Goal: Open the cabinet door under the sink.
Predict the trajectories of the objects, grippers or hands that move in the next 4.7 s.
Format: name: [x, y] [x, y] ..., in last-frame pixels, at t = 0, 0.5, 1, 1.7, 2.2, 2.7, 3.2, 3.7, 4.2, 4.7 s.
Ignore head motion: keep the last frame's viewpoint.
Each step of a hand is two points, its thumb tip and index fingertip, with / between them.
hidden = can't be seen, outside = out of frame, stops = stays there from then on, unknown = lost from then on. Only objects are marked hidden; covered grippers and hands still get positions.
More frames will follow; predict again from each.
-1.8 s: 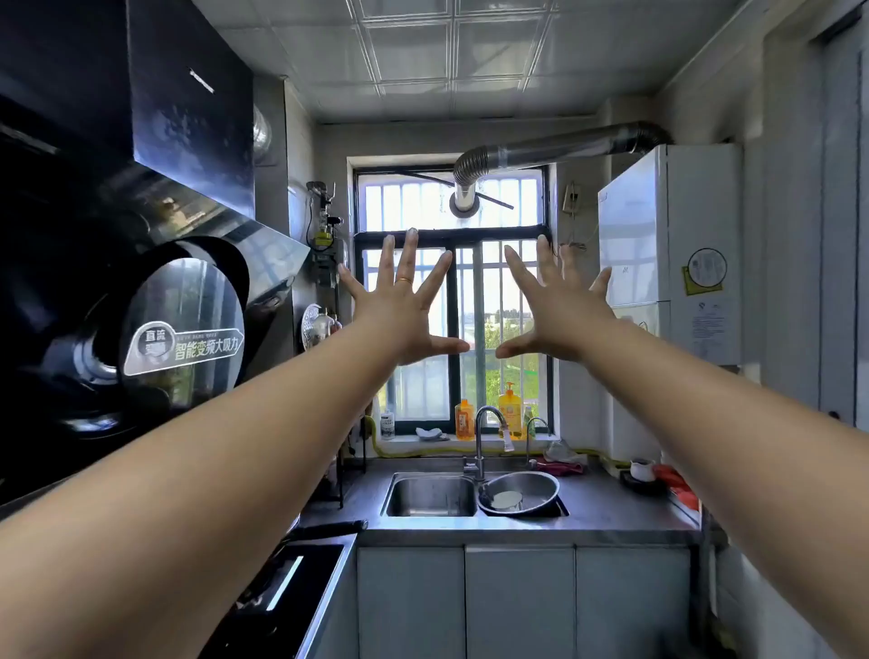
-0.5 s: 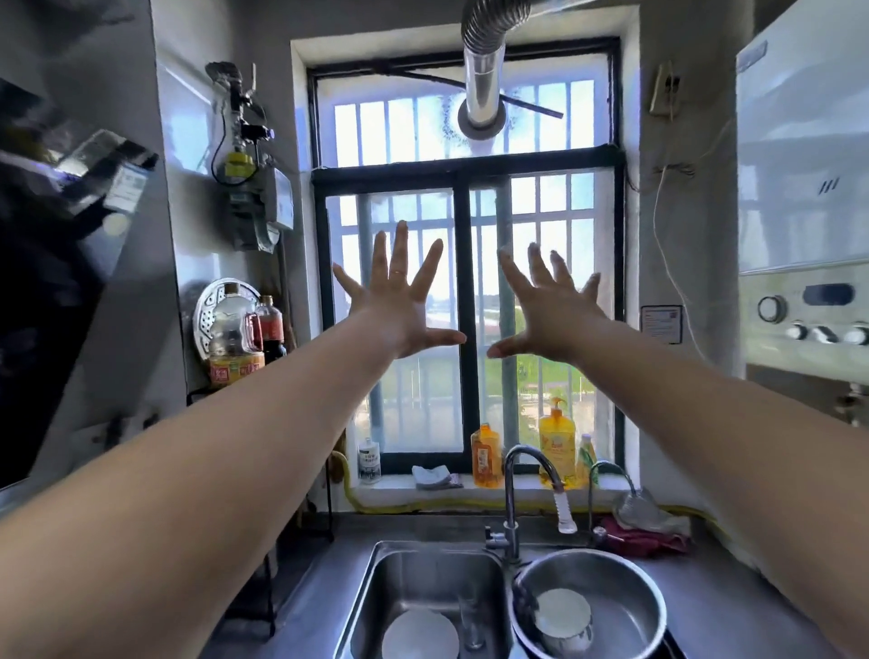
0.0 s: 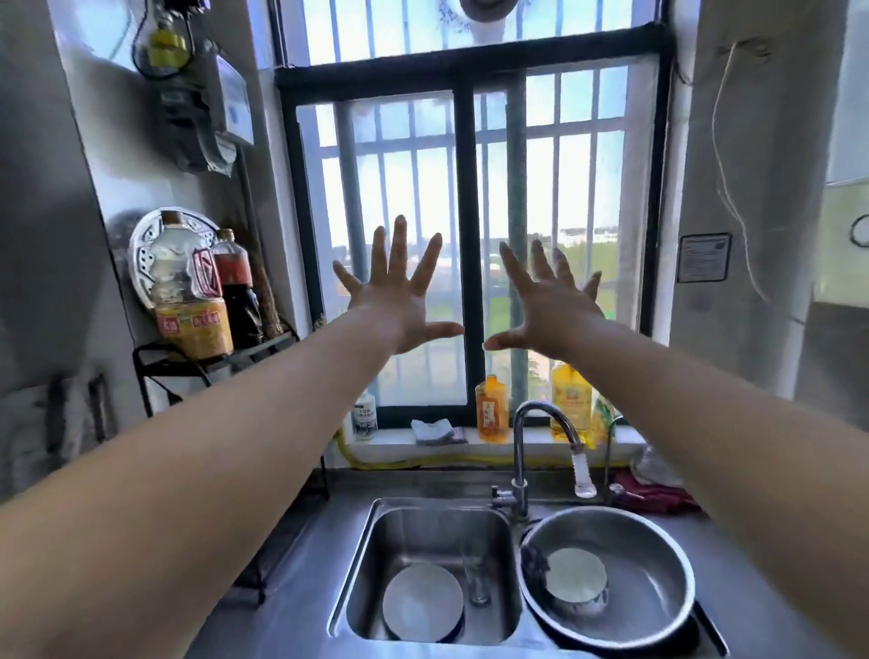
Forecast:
left hand: [466, 327]/[436, 232] [467, 448]/[439, 371] [465, 597]/[435, 512] outside outside outside outside outside outside outside
right hand: [483, 343]/[505, 237] [484, 458]/[500, 373] [476, 601]/[486, 511] outside outside outside outside outside outside outside

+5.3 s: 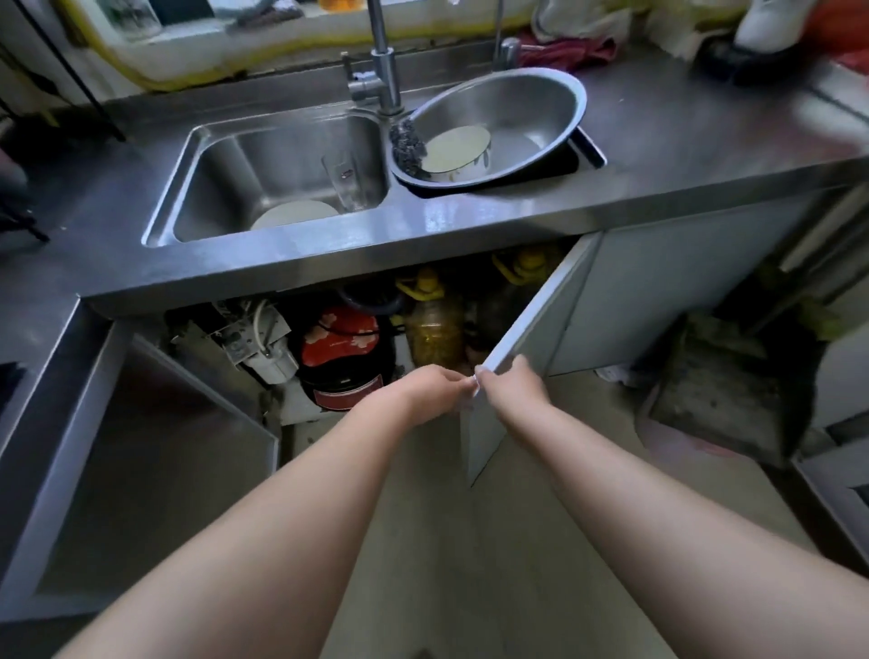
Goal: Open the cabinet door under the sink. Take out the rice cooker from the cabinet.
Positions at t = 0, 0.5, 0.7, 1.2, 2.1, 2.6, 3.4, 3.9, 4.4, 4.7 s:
grey cabinet door: [527, 351] [615, 375] [635, 373] [629, 365] [606, 397] stops
red and black rice cooker: [344, 356] [344, 356] [344, 356] [344, 356] [344, 356] [349, 357] [353, 375] [365, 424] [361, 462] [332, 455]
left hand: [482, 375]/[483, 392] [705, 468]/[686, 409] [679, 434]/[739, 365] [690, 395]/[730, 345] [325, 362]/[320, 372] [313, 366]/[321, 373] [315, 385]/[323, 383] [318, 434]/[325, 433] [286, 493]/[299, 487] [213, 512]/[239, 511]
right hand: [483, 365]/[514, 355] [694, 403]/[686, 376] [774, 419]/[750, 365] [752, 415]/[752, 361] [388, 351]/[406, 351] [377, 327]/[379, 330] [375, 354]/[376, 353] [396, 397]/[392, 402] [405, 419]/[403, 428] [400, 384]/[394, 402]

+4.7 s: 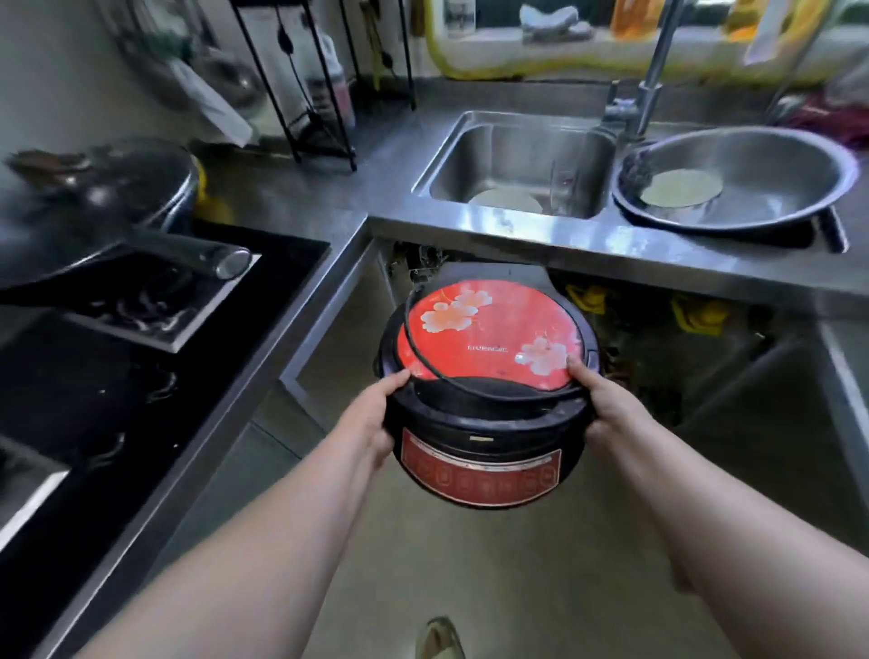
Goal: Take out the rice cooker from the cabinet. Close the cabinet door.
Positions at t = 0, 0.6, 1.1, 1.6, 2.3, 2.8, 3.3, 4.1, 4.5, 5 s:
grey cabinet door: [339, 347] [339, 347] [339, 347] [339, 347] [339, 347] [339, 347] [353, 361] [438, 328] [444, 319] [440, 291]
red and black rice cooker: [489, 380] [460, 212] [444, 161] [421, 157] [419, 143] [419, 151] stops
left hand: [416, 375]/[430, 382] [371, 204]/[389, 217] [382, 150]/[393, 158] [368, 148]/[379, 154] [338, 164]/[336, 191] unknown
right hand: [560, 354]/[548, 366] [538, 149]/[532, 173] [498, 118]/[492, 144] [462, 126]/[460, 140] [452, 108]/[464, 150] [376, 248]/[397, 268] [350, 335]/[357, 327] [514, 322]/[513, 321] [527, 283]/[523, 297] [525, 287]/[522, 269]

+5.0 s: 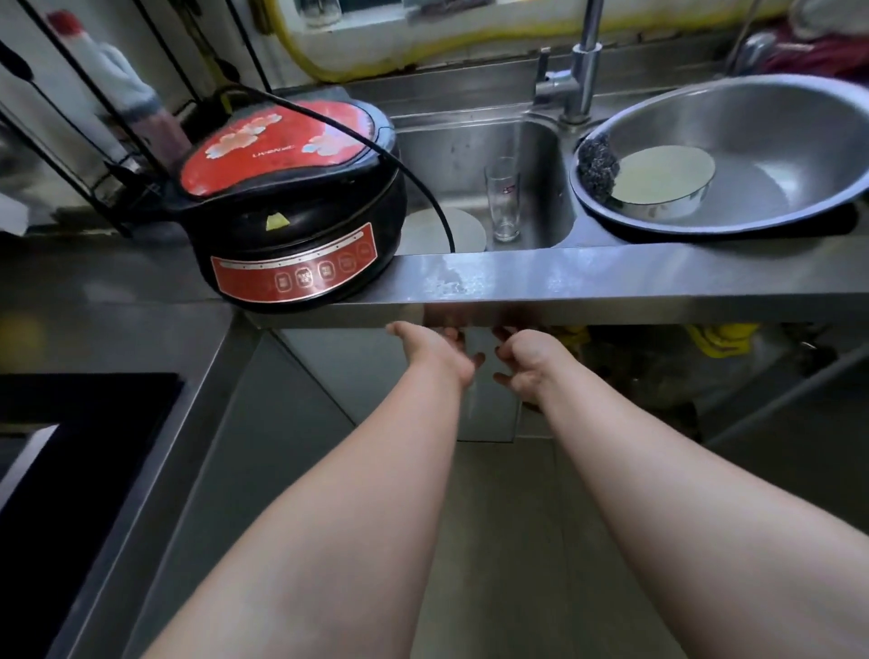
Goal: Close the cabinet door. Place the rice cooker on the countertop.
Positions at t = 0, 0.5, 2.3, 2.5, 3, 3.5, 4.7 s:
grey cabinet door: [380, 374] [409, 377] stops
grey cabinet door: [808, 435] [808, 435] [678, 384] [672, 376] [635, 366] [635, 366] hidden
red and black rice cooker: [292, 201] [292, 201] [292, 201] [292, 201] [292, 201] [292, 201] [315, 217]
left hand: [394, 316]/[443, 307] [730, 381]/[725, 394] [472, 319]/[503, 303] [467, 304]/[511, 280] unknown
right hand: [499, 358]/[486, 328] [798, 402]/[774, 367] [651, 337]/[651, 326] [648, 343]/[644, 330] [537, 303]/[528, 309] [446, 159]/[457, 193] [402, 162]/[391, 171]

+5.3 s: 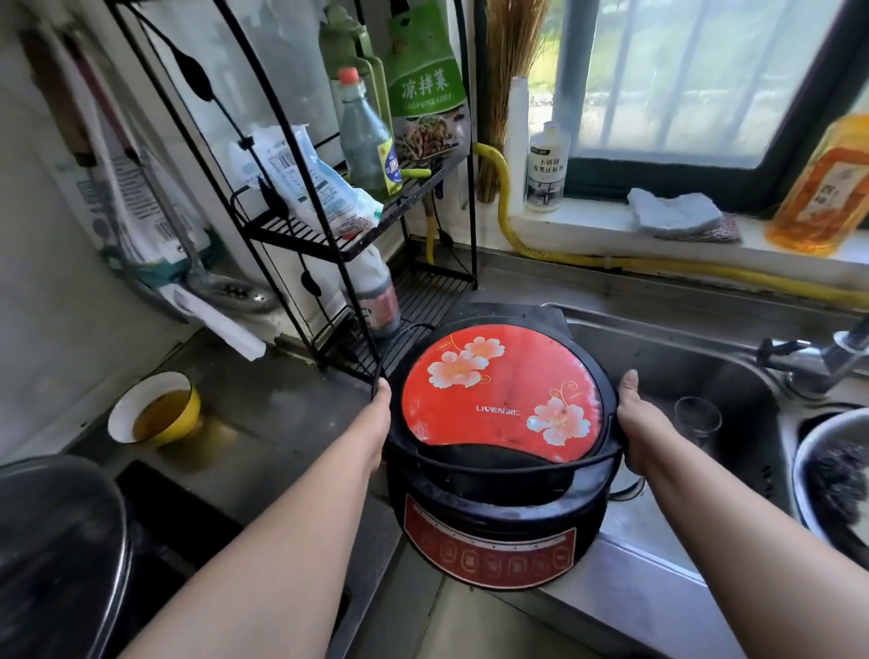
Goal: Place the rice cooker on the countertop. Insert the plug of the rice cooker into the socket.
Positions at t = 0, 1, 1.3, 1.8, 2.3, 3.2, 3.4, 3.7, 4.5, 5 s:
red and black rice cooker: [501, 442] outside outside hidden hidden hidden hidden hidden hidden hidden
left hand: [384, 373]/[393, 406] outside unknown
right hand: [633, 365]/[604, 410] outside outside unknown

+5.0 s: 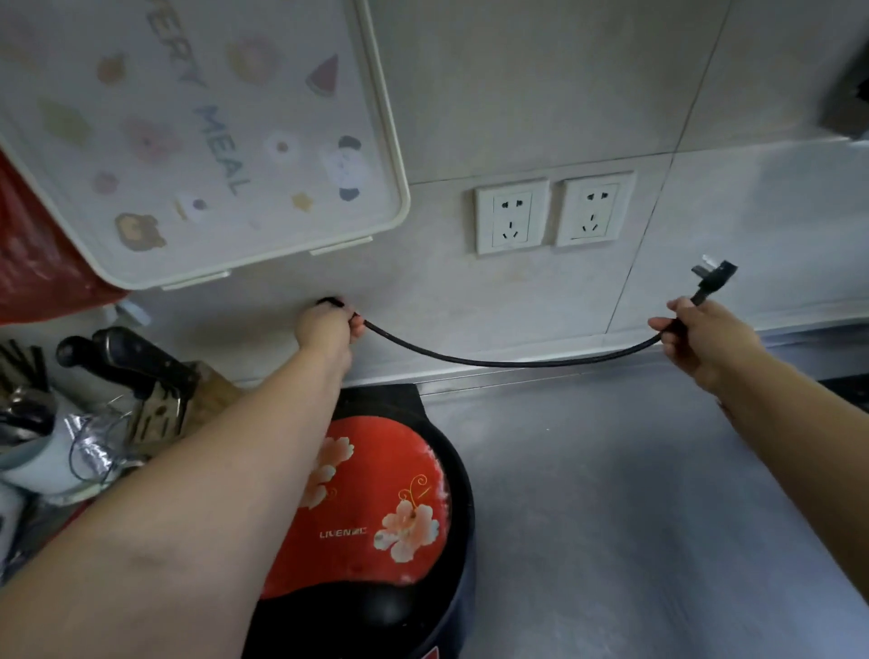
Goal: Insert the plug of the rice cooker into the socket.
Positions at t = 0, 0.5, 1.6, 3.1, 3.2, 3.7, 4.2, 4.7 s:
black power plug with cord: [717, 276] [590, 295] [521, 242] [511, 233] stops
left hand: [345, 311]/[347, 304] [391, 296]/[399, 294] [495, 231]/[493, 258] [513, 227]/[495, 261] [515, 236]/[498, 270] [313, 374]/[309, 363] [324, 374]/[314, 370] [307, 398]/[298, 384]
right hand: [680, 299]/[667, 304] [571, 302]/[568, 300] [523, 258]/[521, 257] [514, 243]/[515, 271] [517, 250]/[513, 279] [408, 404]/[424, 413] [465, 397]/[460, 396] [440, 408]/[440, 403]

